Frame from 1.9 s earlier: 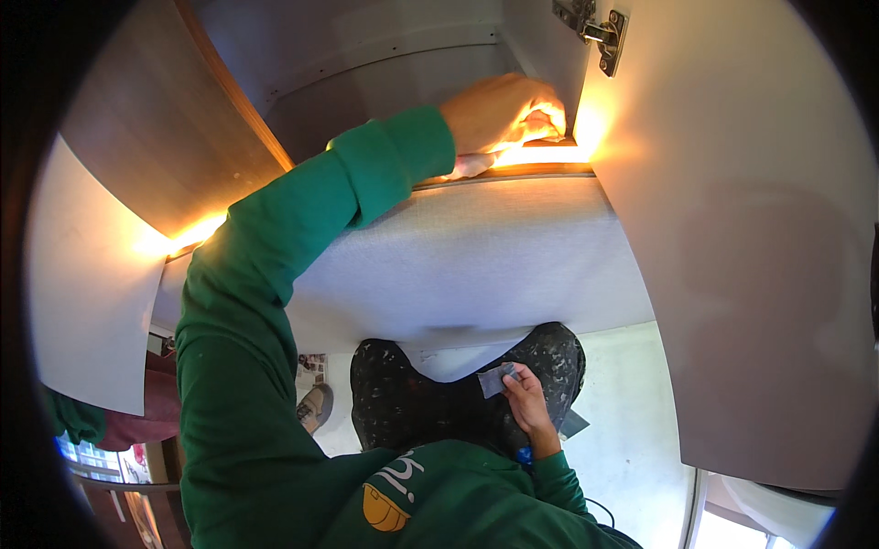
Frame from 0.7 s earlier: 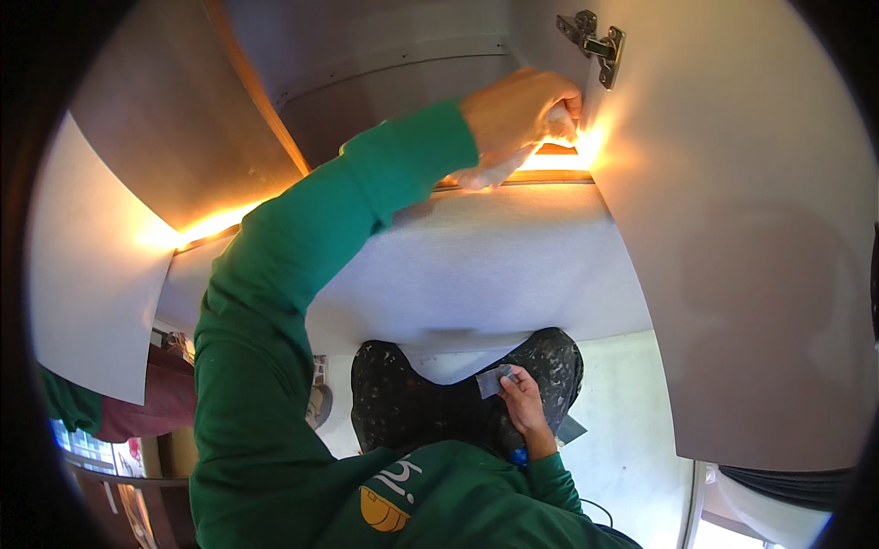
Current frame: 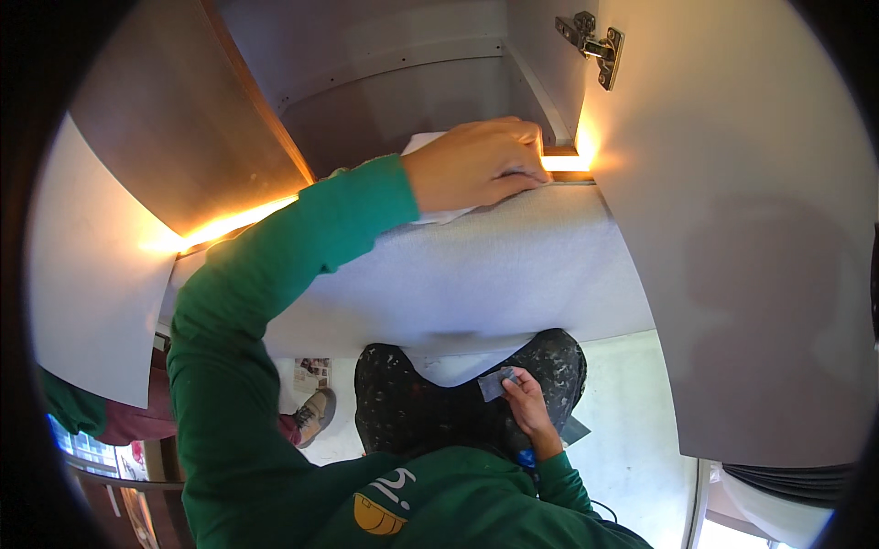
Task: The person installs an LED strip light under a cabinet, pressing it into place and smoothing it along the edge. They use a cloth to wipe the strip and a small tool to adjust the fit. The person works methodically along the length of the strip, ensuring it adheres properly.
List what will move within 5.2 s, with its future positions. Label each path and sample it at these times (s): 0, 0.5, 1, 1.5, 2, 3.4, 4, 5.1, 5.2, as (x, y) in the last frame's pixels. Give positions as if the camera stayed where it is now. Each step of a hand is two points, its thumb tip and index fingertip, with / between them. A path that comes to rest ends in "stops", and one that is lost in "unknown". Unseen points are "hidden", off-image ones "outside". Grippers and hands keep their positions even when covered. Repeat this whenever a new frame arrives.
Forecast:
white cloth: (439, 213) (413, 196) (468, 177) (461, 171) (483, 176) (484, 186) (521, 180) (495, 198) (493, 199)
left hand: (534, 187)/(545, 181) (504, 155)/(501, 150) (545, 143)/(544, 145) (532, 141)/(532, 144) (548, 141)/(551, 141) (551, 156)/(551, 146) (571, 150)/(575, 120) (572, 162)/(548, 158) (571, 163)/(548, 158)

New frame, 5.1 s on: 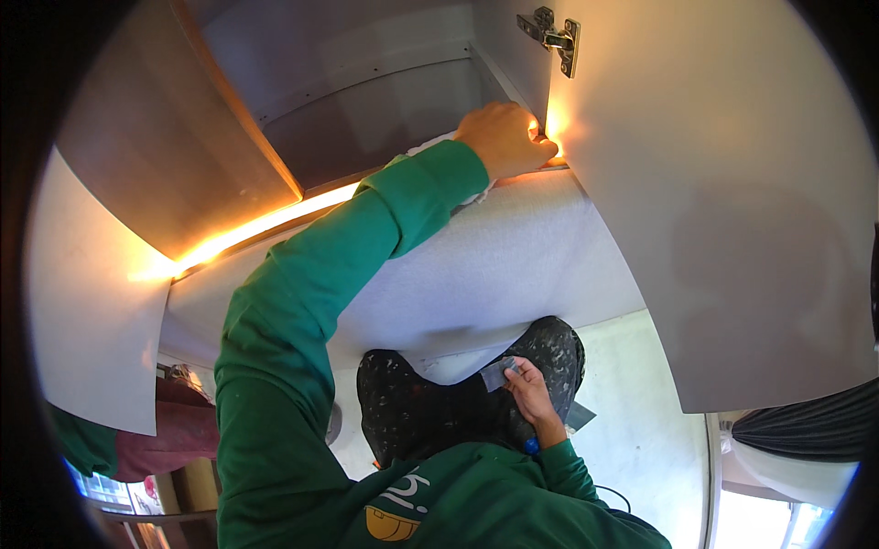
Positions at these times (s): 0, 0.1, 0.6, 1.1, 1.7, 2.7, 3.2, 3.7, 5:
white cloth: (475, 194) (474, 195) (475, 183) (462, 193) (481, 180) (461, 177) (421, 195) (474, 187) (402, 424)
small flat gray scraper tool: (497, 373) (497, 374) (498, 373) (499, 373) (498, 373) (499, 376) (498, 374) (500, 375) (532, 119)
left hand: (546, 151)/(523, 150) (546, 152)/(523, 150) (527, 127)/(526, 125) (508, 142)/(520, 138) (539, 131)/(543, 134) (531, 133)/(537, 137) (478, 139)/(488, 141) (515, 134)/(527, 134) (396, 383)/(396, 386)
right hand: (507, 371)/(505, 362) (508, 371)/(505, 363) (508, 370)/(506, 361) (509, 370)/(507, 360) (508, 371)/(506, 361) (509, 372)/(506, 363) (509, 372)/(507, 362) (509, 371)/(506, 360) (547, 122)/(538, 107)

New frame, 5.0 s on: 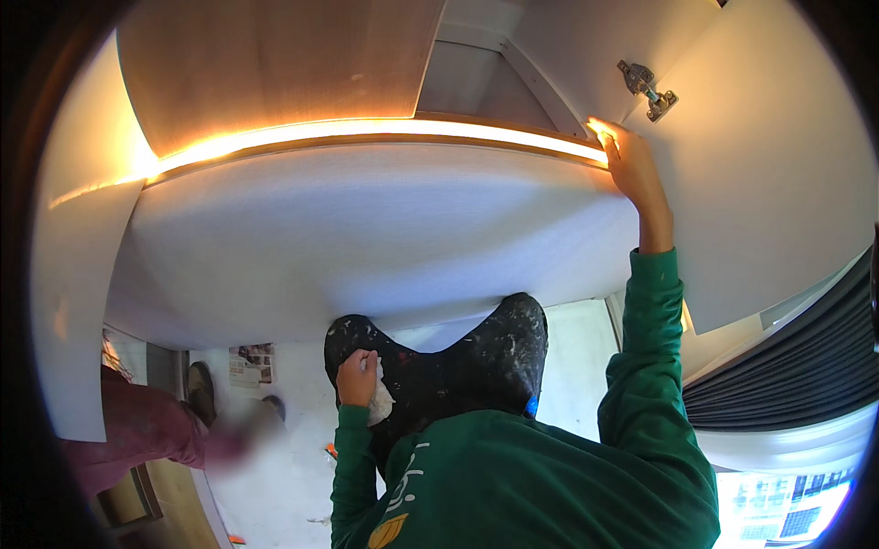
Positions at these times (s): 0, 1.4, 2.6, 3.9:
right hand: (605, 136)/(595, 122) (575, 155)/(564, 139) (497, 136)/(488, 124) (478, 129)/(463, 116)

